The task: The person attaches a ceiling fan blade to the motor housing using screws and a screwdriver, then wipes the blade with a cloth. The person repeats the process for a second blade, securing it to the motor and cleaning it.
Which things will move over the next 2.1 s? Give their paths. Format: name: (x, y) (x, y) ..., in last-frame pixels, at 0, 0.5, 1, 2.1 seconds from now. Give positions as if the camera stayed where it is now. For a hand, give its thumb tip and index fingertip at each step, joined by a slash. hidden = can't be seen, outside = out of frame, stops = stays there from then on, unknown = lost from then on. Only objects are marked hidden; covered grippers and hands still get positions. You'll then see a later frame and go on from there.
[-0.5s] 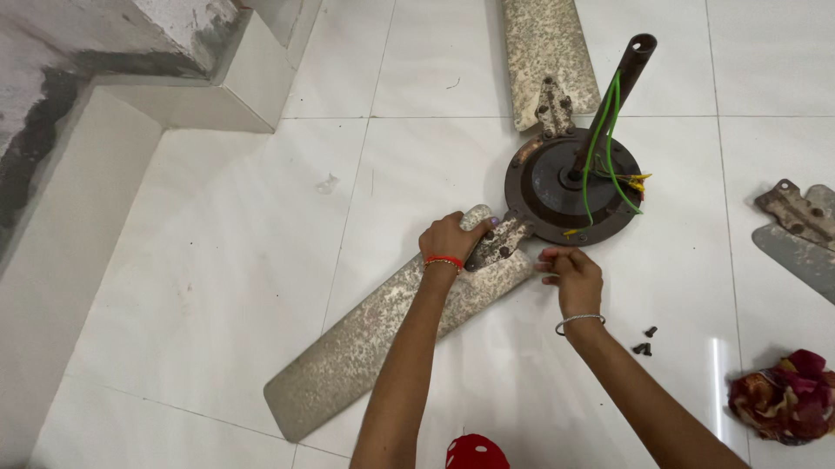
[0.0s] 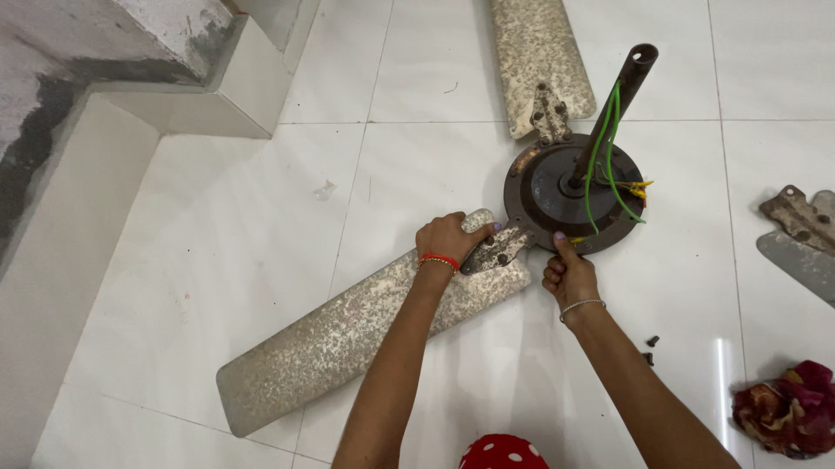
speckled metal fan blade: (372, 326) (382, 328) (384, 338) (378, 338)
left hand: (502, 227)/(464, 235) (504, 232)/(471, 245) (511, 237)/(473, 255) (508, 245)/(473, 250)
right hand: (556, 230)/(561, 249) (576, 235)/(586, 258) (591, 268)/(598, 257) (552, 257)/(557, 263)

